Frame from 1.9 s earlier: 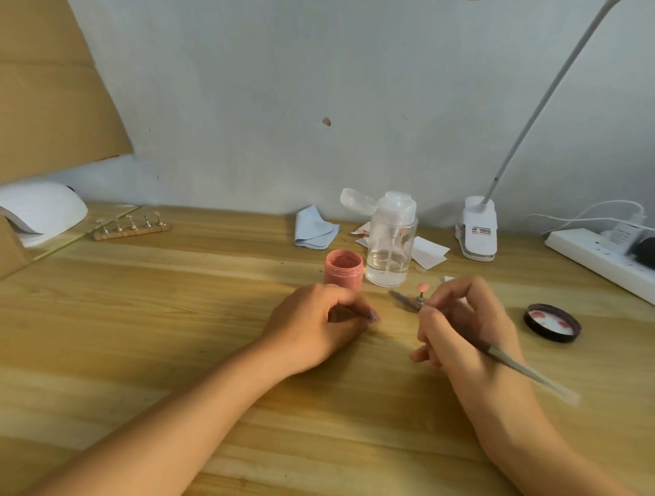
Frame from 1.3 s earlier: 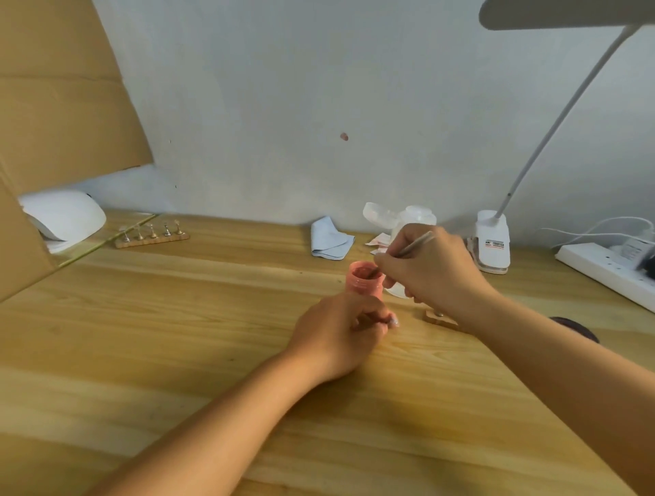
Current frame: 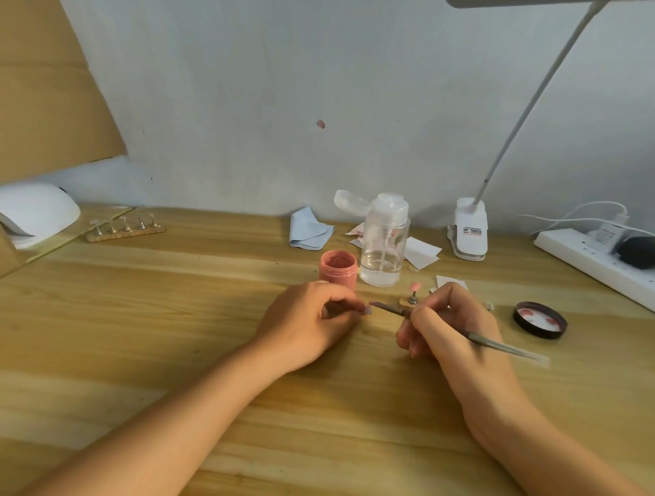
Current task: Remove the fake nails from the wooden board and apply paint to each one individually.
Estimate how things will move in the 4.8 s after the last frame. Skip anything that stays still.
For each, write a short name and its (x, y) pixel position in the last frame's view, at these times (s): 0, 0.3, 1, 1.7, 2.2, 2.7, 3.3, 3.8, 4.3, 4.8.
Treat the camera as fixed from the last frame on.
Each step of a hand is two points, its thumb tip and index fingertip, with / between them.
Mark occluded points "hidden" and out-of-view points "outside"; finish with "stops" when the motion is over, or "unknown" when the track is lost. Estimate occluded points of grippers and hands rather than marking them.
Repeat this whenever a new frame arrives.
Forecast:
thin nail art brush: (461, 332) (456, 334) (456, 332) (454, 341) (454, 341) (459, 342) (452, 346) (471, 339) (461, 342) (456, 345)
right hand: (411, 314)/(417, 318) (407, 320)/(412, 321) (400, 300)/(396, 307) (392, 323)/(402, 326) (396, 324)/(403, 329) (397, 321)/(409, 320) (390, 331)/(402, 326) (410, 321)/(416, 320) (391, 324)/(407, 323) (387, 326)/(403, 323)

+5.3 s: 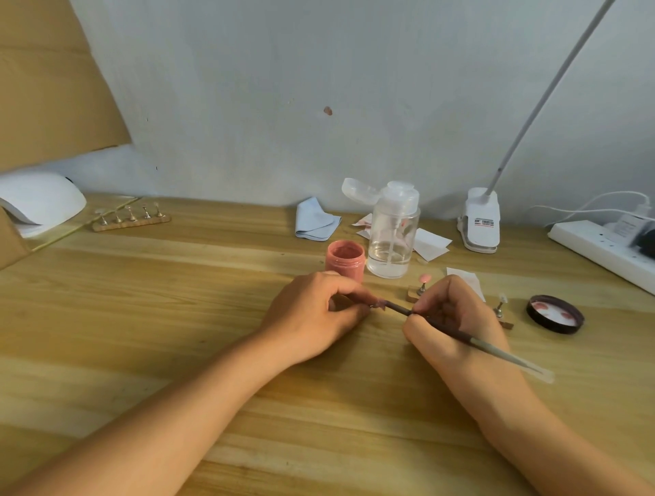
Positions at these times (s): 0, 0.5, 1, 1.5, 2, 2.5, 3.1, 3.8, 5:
thin nail art brush: (467, 339) (466, 336) (465, 334) (469, 335) (475, 336) (467, 338) (495, 334) (472, 329) (484, 330)
right hand: (399, 315)/(414, 312) (403, 317)/(415, 309) (405, 311)/(415, 308) (407, 314)/(419, 309) (407, 316)/(423, 312) (406, 325)/(415, 314) (418, 304)/(432, 310) (407, 313)/(417, 315) (414, 305)/(429, 313)

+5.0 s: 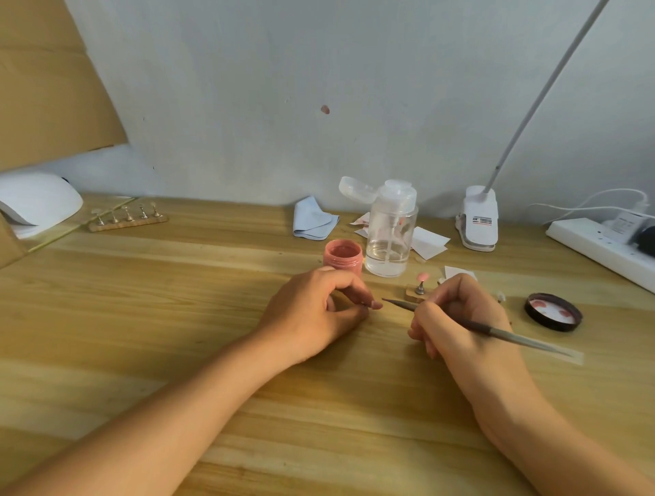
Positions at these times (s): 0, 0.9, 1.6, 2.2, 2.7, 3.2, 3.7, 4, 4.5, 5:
thin nail art brush: (481, 328) (475, 330) (482, 331) (472, 325) (513, 316) (537, 306) (530, 317) (529, 317) (481, 329) (416, 261)
fake nail on metal peg: (375, 305) (376, 307) (376, 305) (404, 296) (423, 296) (482, 293) stops
fake nail on metal peg: (500, 298) (500, 298) (500, 298) (500, 298) (500, 298) (500, 298) (500, 298) (506, 303) (425, 300) (346, 291)
left hand: (366, 312)/(374, 308) (369, 313)/(375, 306) (370, 312)/(374, 308) (395, 295)/(413, 290) (418, 287)/(412, 270) (426, 298)/(414, 258) (416, 304)/(416, 264) (417, 298)/(410, 263) (414, 312)/(427, 285) (342, 301)/(347, 300)
right hand: (411, 304)/(427, 312) (407, 313)/(420, 316) (413, 308)/(431, 315) (408, 316)/(429, 288) (422, 298)/(463, 266) (480, 299)/(504, 267) (490, 318)/(511, 283) (503, 317)/(512, 284) (419, 308)/(459, 278) (385, 229)/(381, 224)

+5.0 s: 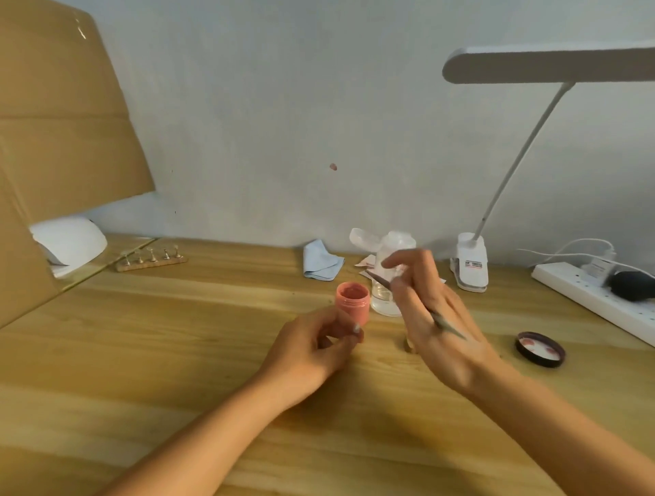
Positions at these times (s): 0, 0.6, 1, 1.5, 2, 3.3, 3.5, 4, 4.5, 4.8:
thin nail art brush: (420, 306) (383, 276) (464, 355) (454, 369) (465, 368) (431, 333) (401, 280) (425, 311) (454, 367) (455, 370)
fake nail on metal peg: (357, 330) (368, 339) (368, 343) (367, 347) (368, 348) (366, 339) (362, 330) (363, 335) (367, 346) (367, 347)
left hand: (353, 339)/(359, 338) (364, 341)/(372, 344) (368, 350)/(371, 347) (367, 355)/(369, 353) (366, 357)/(368, 351) (359, 348)/(364, 344) (359, 337)/(361, 335) (358, 341)/(364, 337) (363, 349)/(369, 340) (360, 351)/(367, 344)
right hand: (393, 279)/(389, 274) (356, 279)/(368, 283) (405, 331)/(410, 336) (393, 350)/(403, 355) (402, 344)/(412, 343) (391, 311)/(384, 306) (377, 279)/(383, 279) (401, 299)/(396, 295) (407, 352)/(415, 357) (406, 356)/(414, 359)

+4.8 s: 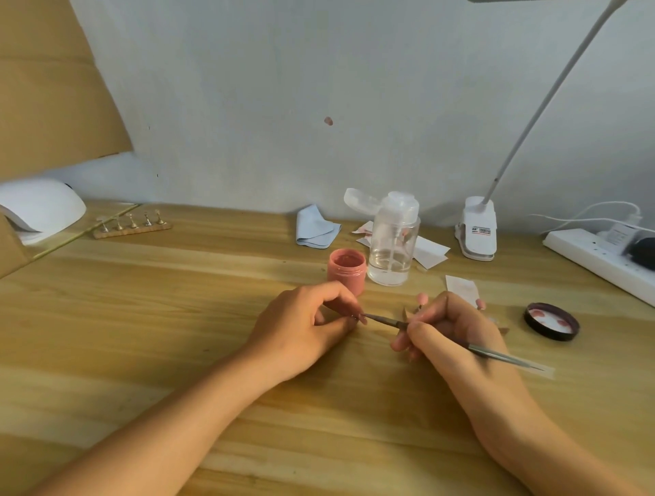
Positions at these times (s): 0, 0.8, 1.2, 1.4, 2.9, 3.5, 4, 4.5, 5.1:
left hand: (354, 323)/(361, 315) (359, 311)/(363, 312) (368, 308)/(367, 309) (363, 309)/(367, 308) (354, 317)/(362, 318) stops
right hand: (404, 329)/(413, 333) (404, 320)/(418, 330) (409, 324)/(422, 331) (413, 327)/(420, 334) (408, 315)/(408, 318) (399, 325)/(402, 329) (398, 323)/(408, 329) stops

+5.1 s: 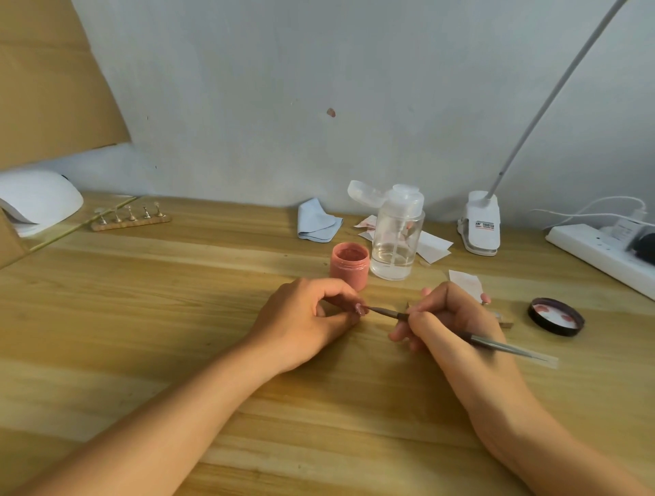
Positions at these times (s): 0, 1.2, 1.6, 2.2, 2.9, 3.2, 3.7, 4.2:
thin nail art brush: (463, 335) (469, 335) (468, 335) (468, 335) (473, 334) (463, 339) (497, 333) (487, 338)
fake nail on metal peg: (360, 309) (362, 310) (362, 310) (363, 310) (364, 309) (364, 309) (367, 307) (374, 316)
left hand: (358, 314)/(363, 314) (358, 315)/(364, 315) (358, 315)/(365, 313) (361, 315)/(363, 315) (361, 312)/(366, 315) (361, 313)/(367, 316) (360, 312)/(371, 311) (366, 323)/(381, 320)
right hand: (399, 314)/(414, 326) (406, 315)/(419, 327) (409, 318)/(420, 328) (407, 318)/(416, 324) (411, 312)/(423, 320) (404, 324)/(414, 320) (452, 277)/(431, 271) (440, 287)/(441, 289)

